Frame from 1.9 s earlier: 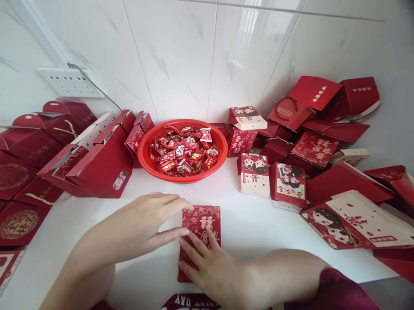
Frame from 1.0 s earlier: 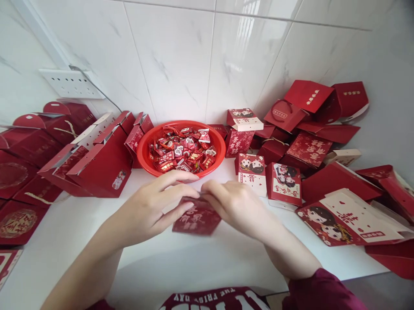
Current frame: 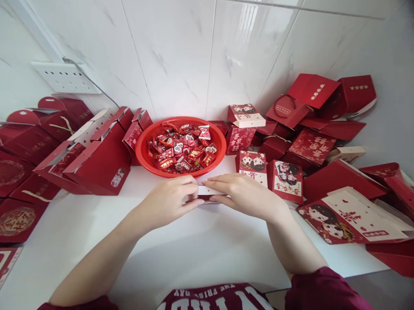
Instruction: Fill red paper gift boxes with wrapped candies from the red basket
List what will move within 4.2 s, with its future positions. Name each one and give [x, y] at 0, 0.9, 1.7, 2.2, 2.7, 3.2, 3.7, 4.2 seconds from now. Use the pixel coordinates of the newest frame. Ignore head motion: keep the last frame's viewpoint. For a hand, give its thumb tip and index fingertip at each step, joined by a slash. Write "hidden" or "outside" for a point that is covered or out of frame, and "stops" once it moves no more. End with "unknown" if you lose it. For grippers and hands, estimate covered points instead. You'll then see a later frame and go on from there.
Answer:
red floral gift box: [206, 193] [192, 195] [192, 197] [192, 196] [193, 194] [193, 193] [196, 192] [194, 189]
red wrapped candy with gold print: hidden hidden hidden hidden [201, 161] [190, 183] [187, 189] [187, 189]
left hand: [202, 200]/[192, 204] [186, 190]/[198, 186] [191, 206]/[199, 177] [189, 206]/[198, 176] [192, 204]/[200, 177] [192, 202]/[200, 182] [192, 205]/[200, 179] [190, 202]/[202, 178]
right hand: [211, 196]/[201, 185] [202, 184]/[198, 187] [202, 150]/[200, 154] [191, 153]/[190, 150] [203, 173]/[201, 172] [195, 188]/[186, 185] [197, 151]/[192, 156] [195, 171]/[189, 165]

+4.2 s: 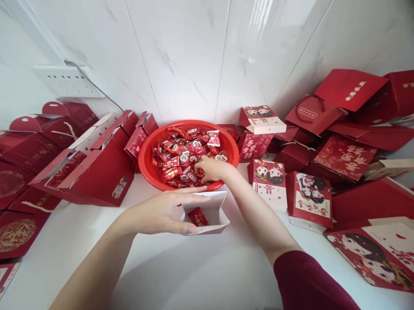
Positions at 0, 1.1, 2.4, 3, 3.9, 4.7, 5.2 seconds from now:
red floral gift box: [204, 214] [204, 215] [208, 225] [205, 219] [204, 219] [207, 223] [209, 247]
red and yellow wrapped candy: hidden [195, 167] [208, 224] hidden hidden hidden hidden
dark red-ended wrapped candy: hidden hidden hidden hidden hidden [207, 170] [219, 206]
left hand: [199, 233]/[213, 199] [200, 234]/[212, 200] [203, 257]/[218, 207] [196, 217]/[213, 216] [197, 217]/[214, 212] [202, 241]/[217, 216] [197, 268]/[216, 232]
right hand: [203, 182]/[197, 174] [196, 165]/[194, 162] [215, 193]/[208, 197] [199, 174]/[203, 182] [203, 163]/[202, 157] [203, 165]/[212, 171] [232, 214]/[243, 220]

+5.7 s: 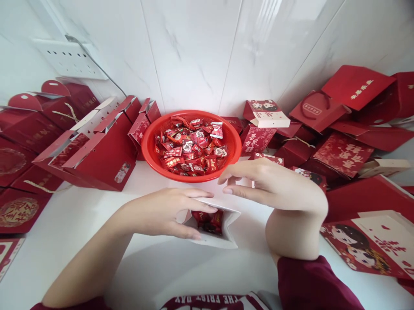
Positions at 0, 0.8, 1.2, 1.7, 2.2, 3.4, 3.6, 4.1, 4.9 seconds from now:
red floral gift box: [212, 224] [199, 204] [196, 212] [192, 227] [129, 219] [137, 164] [140, 168] [128, 170] [128, 170]
red and cream cartoon couple gift box: [267, 162] [267, 162] [267, 162] [267, 162] [267, 162] [267, 162] [267, 162] [275, 180] [283, 202]
left hand: [203, 243]/[221, 214] [192, 194]/[193, 194] [184, 196]/[186, 197] [188, 206]/[189, 202] [117, 192]/[113, 201] [135, 151]/[124, 154] [136, 150]/[123, 152] [140, 148]/[121, 129] [194, 194]/[195, 183]
right hand: [226, 190]/[222, 189] [217, 192]/[216, 191] [214, 193]/[204, 192] [204, 197]/[190, 196] [226, 187]/[220, 185] [297, 159]/[292, 157] [295, 158]/[292, 156] [250, 156]/[264, 148] [263, 168]/[270, 168]

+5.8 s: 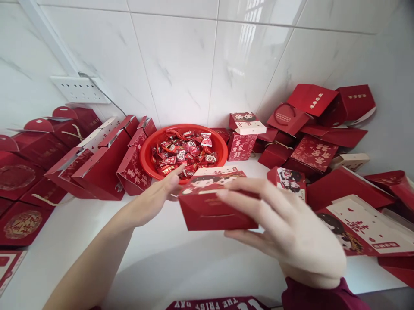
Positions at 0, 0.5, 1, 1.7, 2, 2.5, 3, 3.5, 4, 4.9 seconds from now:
red and cream cartoon couple gift box: [215, 200] [196, 184] [196, 203] [192, 215] [195, 203] [195, 202] [195, 204] [195, 207] [194, 207] [198, 217]
left hand: [177, 175]/[185, 165] [182, 182]/[174, 154] [191, 207]/[199, 187] [191, 202]/[189, 203] [181, 192]/[183, 192] [186, 185]/[173, 198] [187, 189]/[186, 186] [191, 199]/[195, 204] [180, 194]/[192, 201] [190, 202]/[197, 207]
right hand: [234, 221]/[222, 191] [220, 209]/[214, 203] [223, 186]/[215, 187] [210, 199]/[206, 200] [211, 193]/[205, 194] [210, 189]/[202, 190] [206, 195]/[203, 197] [208, 197]/[208, 204] [205, 190]/[205, 197] [205, 203]/[203, 207]

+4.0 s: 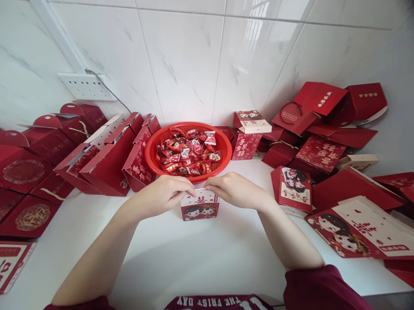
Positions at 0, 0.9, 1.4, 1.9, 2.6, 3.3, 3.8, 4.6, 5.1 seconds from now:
red and cream cartoon couple gift box: [199, 204] [203, 214] [203, 212] [197, 197] [197, 197] [198, 197] [201, 195] [201, 195] [197, 194]
red wrapped candy with gold print: hidden hidden hidden hidden hidden [204, 158] [249, 153] [190, 195] [190, 195]
left hand: [185, 191]/[197, 198] [195, 199]/[202, 204] [195, 218]/[199, 199] [196, 197]/[200, 178] [197, 200]/[204, 176] [196, 201]/[203, 177] [200, 205]/[205, 178] [200, 203]/[211, 178] [197, 201]/[205, 177]
right hand: [209, 187]/[209, 195] [210, 200]/[208, 204] [215, 227]/[199, 191] [207, 200]/[199, 172] [200, 174]/[201, 165] [199, 159]/[197, 150] [247, 148]/[227, 138] [204, 162]/[199, 165] [171, 169]/[165, 160]

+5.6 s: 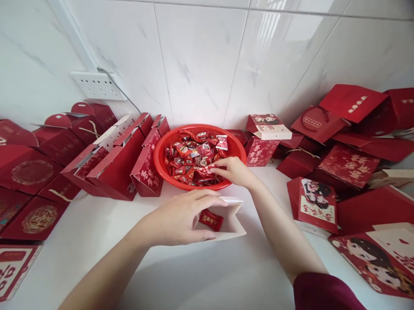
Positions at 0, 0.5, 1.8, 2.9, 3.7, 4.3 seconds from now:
red and cream cartoon couple gift box: [218, 219] [220, 220] [219, 211] [227, 225] [222, 213] [226, 226]
red and white patterned candy: [206, 171] [218, 158] [221, 221] stops
small red wrapped candy: hidden hidden hidden hidden [183, 175] [216, 162]
left hand: [217, 236]/[230, 204] [217, 240]/[229, 207] [222, 225]/[230, 199] [228, 246]/[241, 215] [222, 229]/[234, 196] [228, 243]/[240, 211]
right hand: [212, 170]/[212, 173] [222, 156]/[221, 163] [236, 191]/[226, 192] [186, 178]/[186, 176] [189, 182]/[176, 181] [212, 169]/[212, 159]

